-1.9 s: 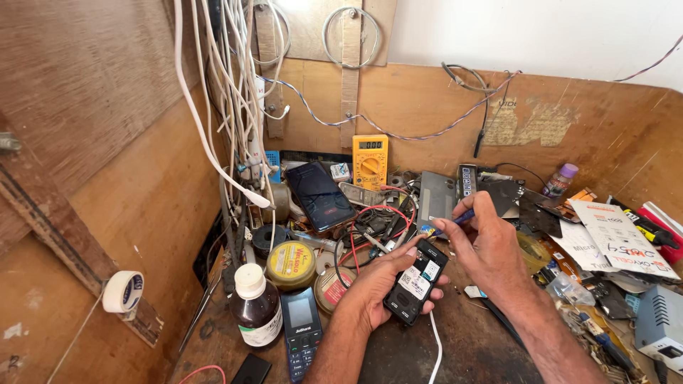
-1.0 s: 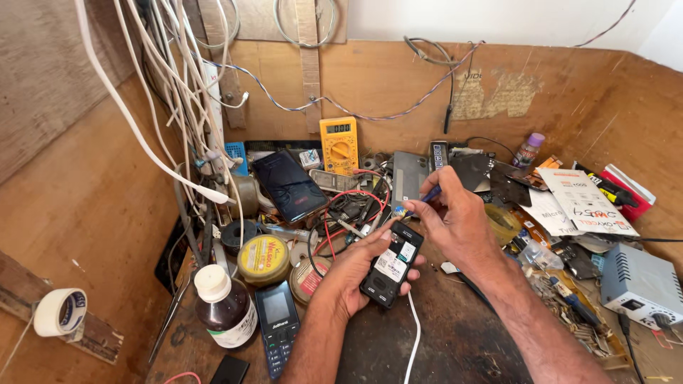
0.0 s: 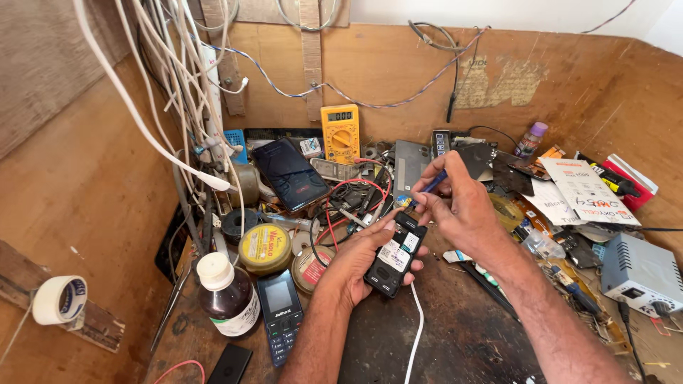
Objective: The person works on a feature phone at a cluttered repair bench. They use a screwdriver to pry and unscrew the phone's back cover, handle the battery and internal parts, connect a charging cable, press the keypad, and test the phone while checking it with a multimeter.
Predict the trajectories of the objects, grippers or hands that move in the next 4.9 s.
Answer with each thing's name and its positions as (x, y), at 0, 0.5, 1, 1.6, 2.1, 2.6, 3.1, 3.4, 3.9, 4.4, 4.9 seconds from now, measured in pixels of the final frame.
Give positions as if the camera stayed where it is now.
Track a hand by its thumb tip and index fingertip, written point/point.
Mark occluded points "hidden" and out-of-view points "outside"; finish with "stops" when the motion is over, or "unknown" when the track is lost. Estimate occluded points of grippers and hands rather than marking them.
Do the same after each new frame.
black feature phone with open back: (396, 254) (396, 255) (397, 255) (396, 255) (402, 254) (404, 267) (408, 270) (408, 271) (410, 272) (414, 273) (426, 263)
blue precision screwdriver: (428, 189) (427, 189) (427, 187) (433, 186) (471, 229) (471, 237) (462, 248) (467, 241) (465, 251) (458, 257) (476, 225)
left hand: (390, 225)/(404, 206) (391, 226)/(404, 208) (391, 224)/(406, 207) (392, 225)/(403, 209) (405, 225)/(405, 217) (408, 233)/(406, 221) (404, 237)/(396, 228) (404, 238)/(404, 230) (405, 237)/(401, 233) (405, 239)/(402, 234) (410, 235)/(408, 227)
right hand: (419, 193)/(428, 178) (416, 192)/(427, 181) (414, 190)/(425, 178) (418, 186)/(435, 177) (458, 235)/(465, 236) (464, 256)/(469, 245) (443, 260)/(452, 252) (450, 252)/(455, 250) (448, 261)/(453, 255) (441, 268)/(447, 257) (457, 227)/(461, 230)

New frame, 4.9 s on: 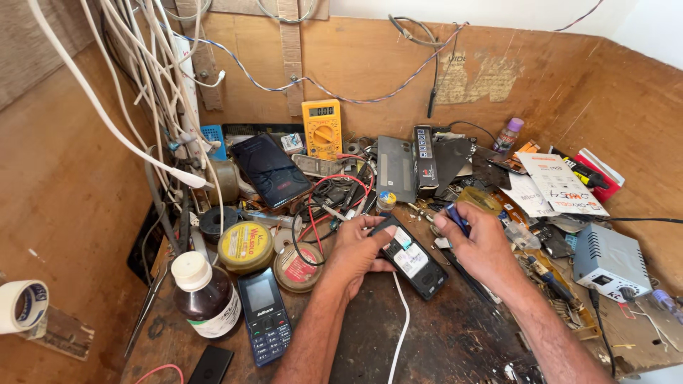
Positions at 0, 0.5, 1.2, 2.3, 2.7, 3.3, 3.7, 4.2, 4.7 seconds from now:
black feature phone with open back: (409, 257) (419, 261) (419, 265) stops
blue precision screwdriver: (457, 219) (428, 212) (416, 217) (428, 206) (424, 209) (414, 202) stops
left hand: (392, 229)/(390, 222) (401, 232)/(405, 220) (401, 235)/(406, 226) stops
right hand: (438, 221)/(442, 223) (407, 214)/(410, 213) (401, 221)/(403, 217) (428, 209)/(441, 183) (422, 212)/(433, 188) (401, 206)/(416, 195) (399, 203)/(412, 190) (398, 206)/(408, 193) (403, 208)/(411, 195)

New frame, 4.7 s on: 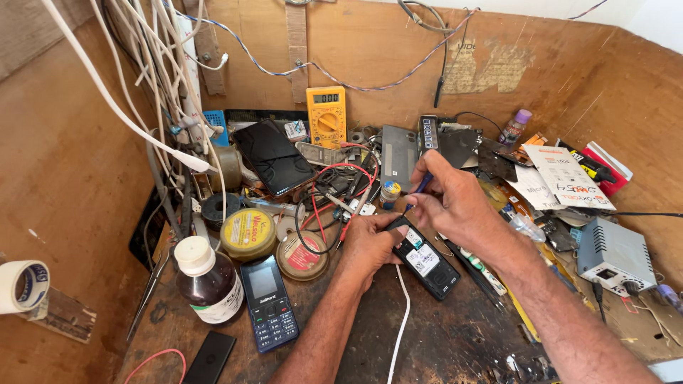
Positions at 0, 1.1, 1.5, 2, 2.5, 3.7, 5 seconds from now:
black feature phone with open back: (423, 258) (423, 259) (423, 260) (422, 260) (422, 260) (397, 248) (402, 238)
blue precision screwdriver: (418, 191) (416, 189) (415, 188) (415, 189) (420, 187) (442, 234) (425, 213)
left hand: (405, 229)/(409, 218) (407, 228)/(410, 219) (407, 230)/(411, 223) (406, 229)/(410, 222) (405, 229)/(410, 222) (387, 213)/(380, 213) (397, 228)/(394, 218)
right hand: (409, 197)/(417, 184) (409, 198)/(412, 182) (407, 196)/(410, 182) (406, 196)/(415, 183) (406, 194)/(416, 178) (428, 245)/(433, 232) (410, 215)/(414, 216)

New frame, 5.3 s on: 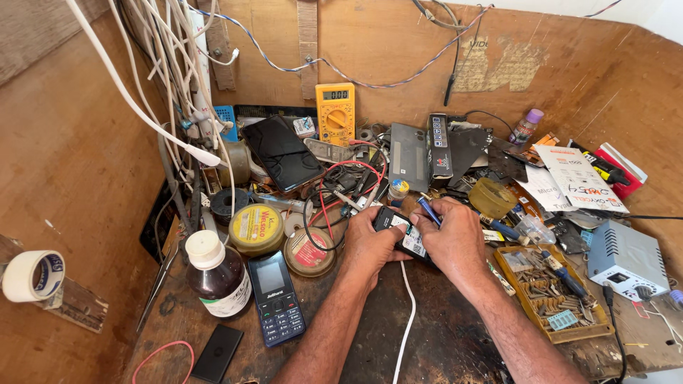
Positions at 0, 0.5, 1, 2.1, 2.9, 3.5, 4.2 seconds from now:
blue precision screwdriver: (430, 211) (439, 213) (435, 212) (454, 211) (450, 214) (446, 205) (440, 200)
right hand: (415, 216)/(422, 215) (423, 216)/(427, 212) (421, 215)/(428, 212) (455, 209)/(464, 192) (450, 212)/(458, 197) (432, 209)/(446, 201) (427, 206)/(439, 190)

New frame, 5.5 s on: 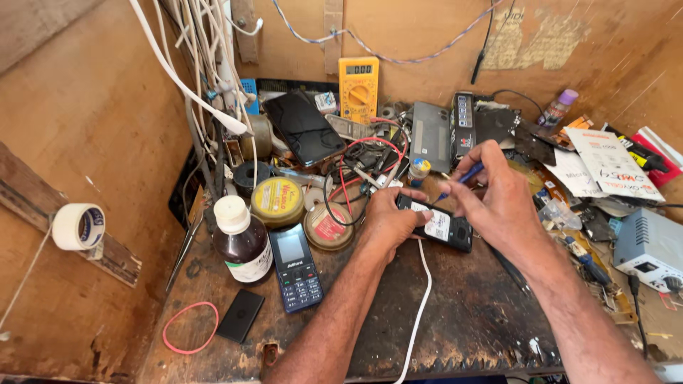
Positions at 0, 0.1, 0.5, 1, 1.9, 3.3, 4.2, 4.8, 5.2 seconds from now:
black feature phone with open back: (434, 223) (434, 222) (435, 223) (435, 223) (434, 223) (423, 175) (420, 184) (420, 185) (425, 185)
blue precision screwdriver: (461, 180) (459, 180) (461, 182) (460, 179) (462, 179) (568, 194) (508, 222) (533, 221) (539, 217)
flat white and blue packet: hidden hidden hidden hidden hidden (504, 214) (491, 219) (520, 218) hidden
white and green toothbrush: hidden hidden hidden hidden hidden (516, 251) hidden hidden (524, 205)
left hand: (429, 215)/(424, 198) (430, 216)/(424, 199) (430, 216)/(424, 200) (430, 215)/(424, 200) (430, 216)/(423, 200) (414, 175)/(412, 166) (428, 177)/(433, 179) (432, 178)/(435, 183) (434, 177)/(438, 180)
right hand: (448, 183)/(464, 170) (448, 185)/(459, 169) (451, 186)/(461, 174) (447, 183)/(465, 173) (450, 185)/(461, 170) (566, 188)/(585, 172) (492, 246)/(508, 242) (515, 242)/(527, 240) (521, 236)/(536, 228)

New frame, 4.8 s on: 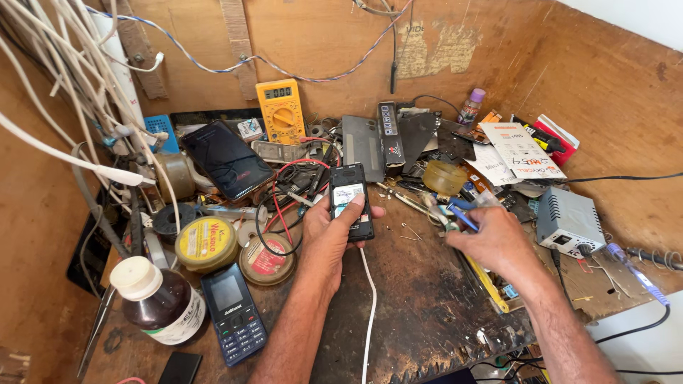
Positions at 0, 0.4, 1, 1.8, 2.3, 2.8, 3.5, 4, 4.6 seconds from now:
black feature phone with open back: (350, 203) (355, 203) (352, 203) (350, 203) (364, 207) (370, 216) (365, 219) (365, 219) (380, 225)
blue precision screwdriver: (463, 217) (467, 212) (464, 203) (452, 215) (438, 212) (428, 194) (409, 227) (420, 222) (408, 215)
flat white and blue packet: (450, 217) hidden hidden hidden hidden (484, 221) stops
left hand: (359, 195)/(364, 198) (361, 194)/(367, 195) (361, 195)/(365, 196) (358, 195)/(363, 197) (359, 202)/(366, 198) (368, 218)/(366, 208) (368, 218)/(363, 211) (364, 217)/(362, 210) (370, 211)/(376, 209)
right hand: (450, 239)/(462, 235) (455, 233)/(467, 222) (451, 221)/(466, 212) (446, 229)/(451, 222) (439, 222)/(445, 217) (420, 200)/(422, 209) (408, 239)/(409, 227) (407, 231)/(412, 226) (383, 224)/(384, 220)

